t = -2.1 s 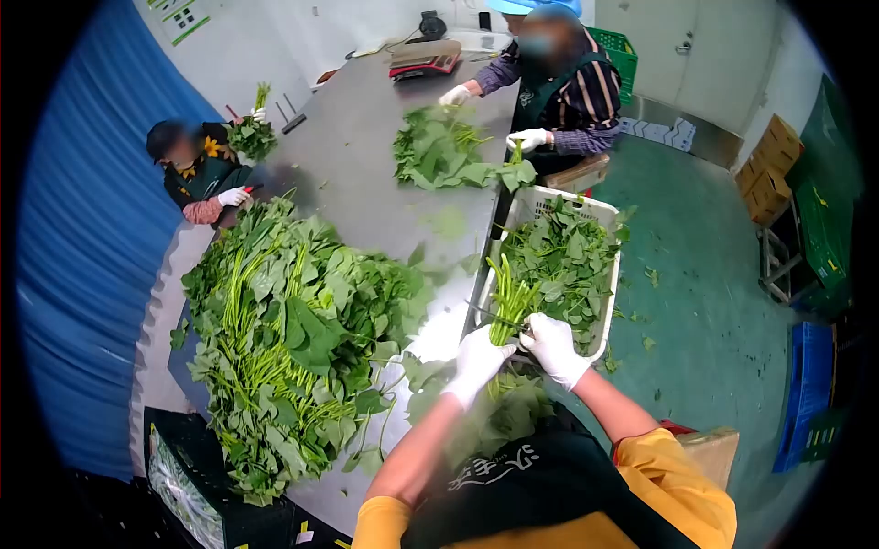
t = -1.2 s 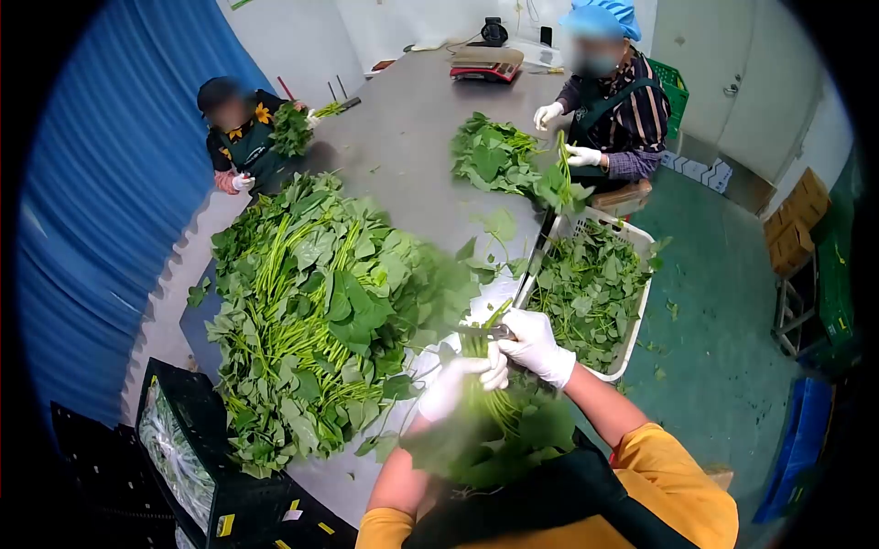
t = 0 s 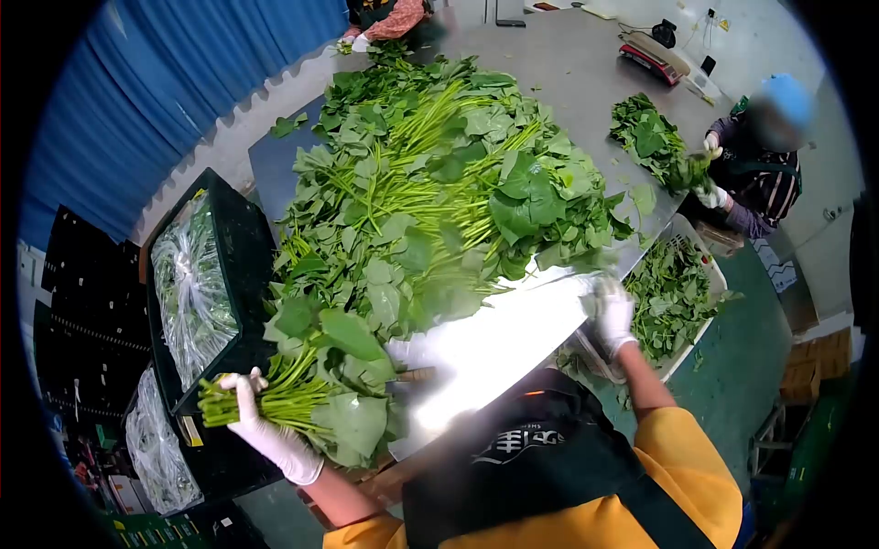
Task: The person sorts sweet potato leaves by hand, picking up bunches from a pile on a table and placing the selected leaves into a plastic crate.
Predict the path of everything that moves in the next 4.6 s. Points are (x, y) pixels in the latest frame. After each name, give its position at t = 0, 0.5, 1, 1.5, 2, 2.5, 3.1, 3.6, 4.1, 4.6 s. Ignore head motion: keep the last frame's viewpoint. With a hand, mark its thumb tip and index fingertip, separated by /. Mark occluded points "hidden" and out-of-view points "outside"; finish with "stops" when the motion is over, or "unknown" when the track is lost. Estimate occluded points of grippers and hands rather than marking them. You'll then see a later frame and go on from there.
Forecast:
trimmed bunch of sweet potato leaves: (313, 395) (444, 291) (493, 165) (557, 56) (564, 91) stops
loose clump of sweet potato leaves: hidden (301, 293) (301, 293) (301, 293) (301, 293) (297, 269) (273, 245) (368, 218) hidden hidden
left hand: (241, 377)/(235, 379) (518, 303)/(534, 254) (570, 200)/(593, 154) (483, 309)/(470, 280) (433, 313)/(419, 296) (337, 275)/(287, 297) (270, 252)/(262, 245) (363, 262)/(378, 224) (353, 295)/(333, 277) (282, 291)/(284, 286)
right hand: (594, 301)/(601, 281) (539, 319)/(516, 279) (544, 197)/(527, 190) (563, 93)/(568, 86) (601, 126)/(597, 113) (570, 265)/(568, 257) (570, 287)/(567, 282) (527, 290)/(526, 286) (474, 269)/(465, 261) (511, 281)/(505, 275)

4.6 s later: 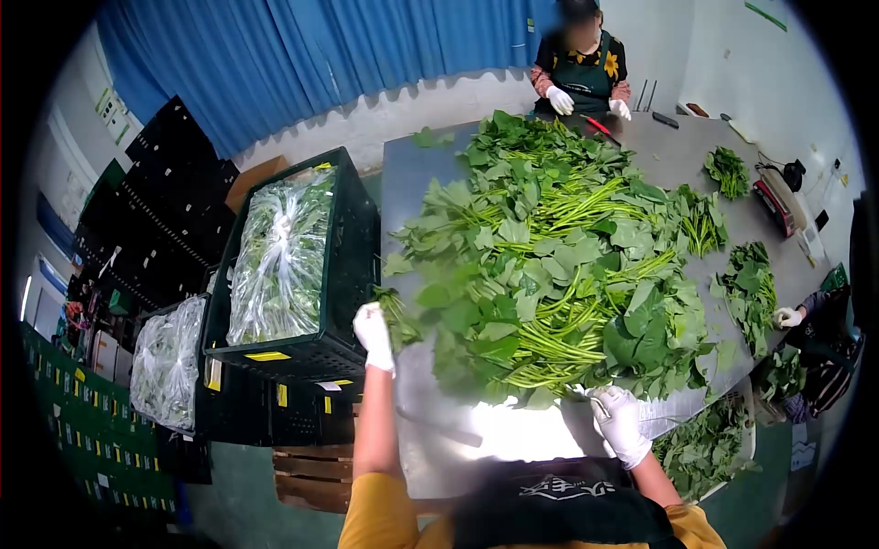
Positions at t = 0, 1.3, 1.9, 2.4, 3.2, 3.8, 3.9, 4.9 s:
long-stemmed bunch of sweet potato leaves: hidden (553, 346) (539, 347) (499, 343) (437, 339) (405, 342) (428, 350) (536, 341)
left hand: (375, 308)/(379, 304) (512, 394)/(518, 387) (550, 395)/(552, 384) (531, 392)/(523, 372) (433, 389)/(437, 373) (416, 390)/(432, 372) (444, 384)/(472, 371) (558, 398)/(558, 388)
right hand: (594, 403)/(592, 396) (565, 404)/(537, 428) (549, 438)/(543, 436) (573, 408)/(565, 402) (570, 322)/(564, 305) (643, 283)/(636, 274) (607, 345)/(595, 338) (567, 408)/(557, 407)

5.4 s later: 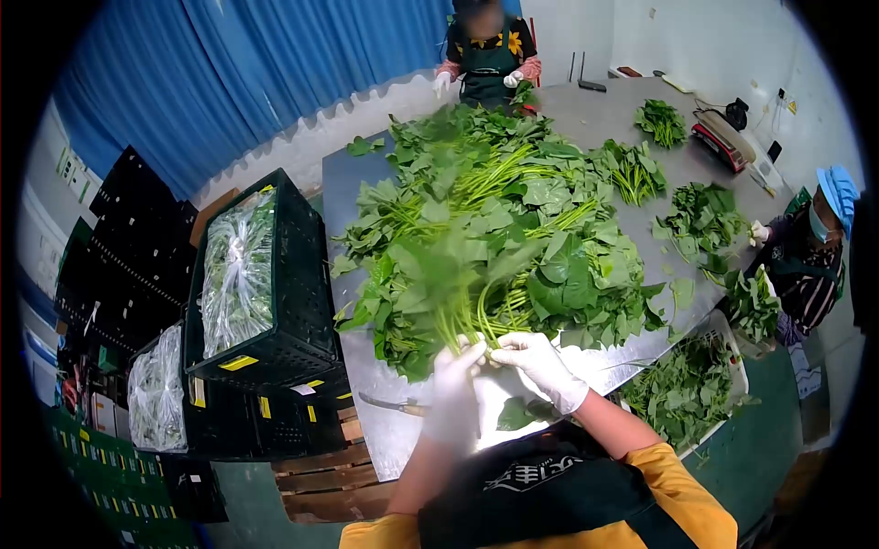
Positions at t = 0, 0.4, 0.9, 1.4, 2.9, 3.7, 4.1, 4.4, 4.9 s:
long-stemmed bunch of sweet potato leaves: (450, 295) (415, 298) (412, 298) (373, 306) (433, 310) (374, 326) (404, 318) (403, 324) (297, 390)
left hand: (483, 346)/(481, 339) (444, 337)/(444, 337) (438, 339)/(441, 333) (413, 340)/(413, 333) (477, 388)/(476, 374) (420, 348)/(425, 352) (479, 368)/(472, 363) (472, 368)/(464, 362) (365, 369)/(373, 367)
right hand: (495, 354)/(492, 354) (544, 333)/(531, 332) (529, 341)/(516, 340) (562, 387)/(569, 384) (492, 351)/(488, 343) (524, 397)/(517, 387) (463, 358)/(464, 348) (467, 353)/(466, 352) (502, 365)/(508, 357)

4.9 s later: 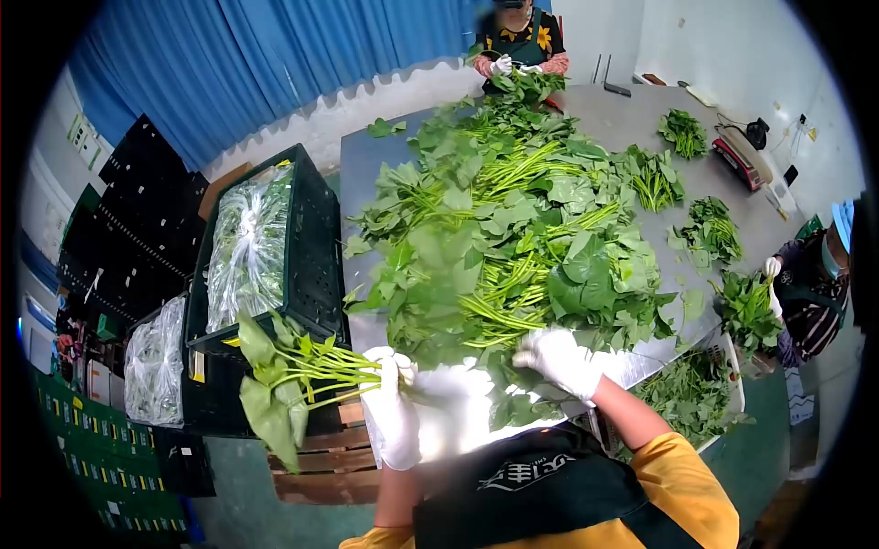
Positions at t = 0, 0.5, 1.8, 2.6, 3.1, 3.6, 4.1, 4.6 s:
long-stemmed bunch of sweet potato leaves: (309, 373) (339, 364) (400, 321) (367, 302) (330, 360) (398, 321) (434, 302) (450, 299)
left hand: (382, 356)/(390, 354) (393, 367)/(412, 369) (491, 337)/(489, 326) (428, 331)/(421, 325) (397, 368)/(402, 357) (484, 332)/(487, 318) (488, 352)/(493, 338) (508, 340)/(496, 331)
right hand: (516, 360)/(522, 352) (539, 290)/(535, 285) (527, 354)/(514, 350) (582, 349)/(577, 330) (535, 301)/(524, 307) (526, 346)/(510, 353) (519, 367)/(517, 347) (532, 348)/(529, 347)

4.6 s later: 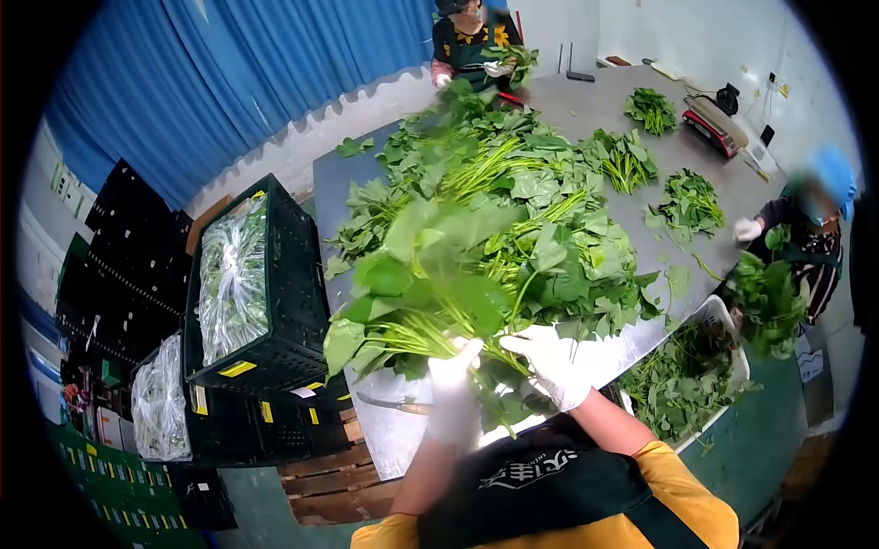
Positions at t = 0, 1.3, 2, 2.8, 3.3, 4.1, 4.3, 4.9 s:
long-stemmed bunch of sweet potato leaves: (419, 309) (404, 320) (367, 323) (415, 314) (417, 317) (399, 324) (385, 333) (381, 339)
left hand: (479, 342)/(467, 334) (479, 346)/(471, 340) (430, 330)/(430, 335) (492, 353)/(479, 349) (471, 344)/(478, 342) (461, 345)/(464, 344) (451, 355)/(456, 351) (446, 381)/(456, 381)
right hand: (506, 347)/(504, 346) (489, 359)/(491, 345) (540, 384)/(537, 373) (478, 333)/(480, 333) (480, 338)/(481, 330) (486, 383)/(488, 372) (581, 357)/(575, 358) (512, 358)/(503, 349)

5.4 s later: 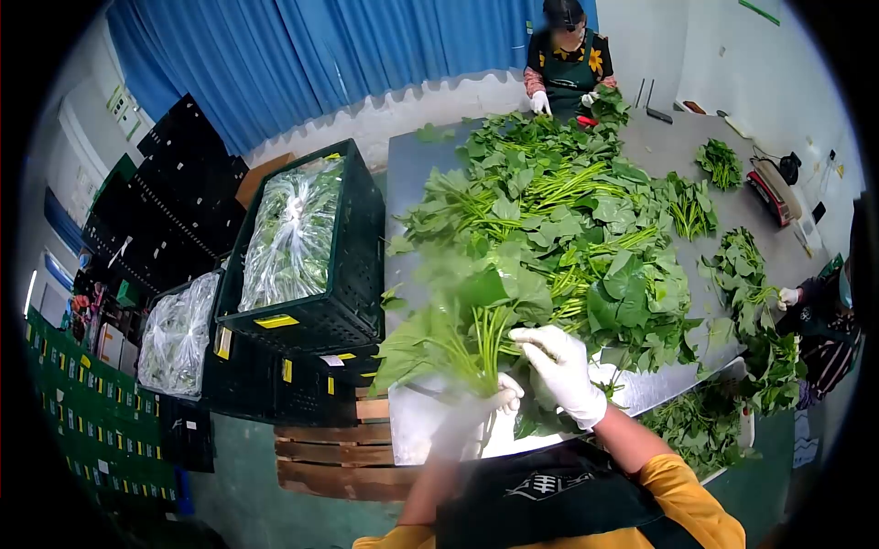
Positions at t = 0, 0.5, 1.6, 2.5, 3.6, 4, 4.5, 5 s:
long-stemmed bunch of sweet potato leaves: (460, 332) (474, 332) (367, 366) (418, 323) (397, 314) (434, 330) (434, 330) (365, 363)
left hand: (514, 394)/(519, 394) (518, 405)/(521, 403) (415, 387)/(432, 395) (489, 337)/(492, 327) (444, 327)/(447, 327) (497, 346)/(496, 345) (494, 352)/(499, 345) (420, 366)/(428, 362)
right hand: (527, 348)/(518, 335) (549, 278)/(548, 279) (567, 290)/(561, 281) (555, 338)/(557, 322) (607, 394)/(610, 374) (527, 374)/(529, 349) (529, 380)/(527, 370) (662, 392)/(663, 388)

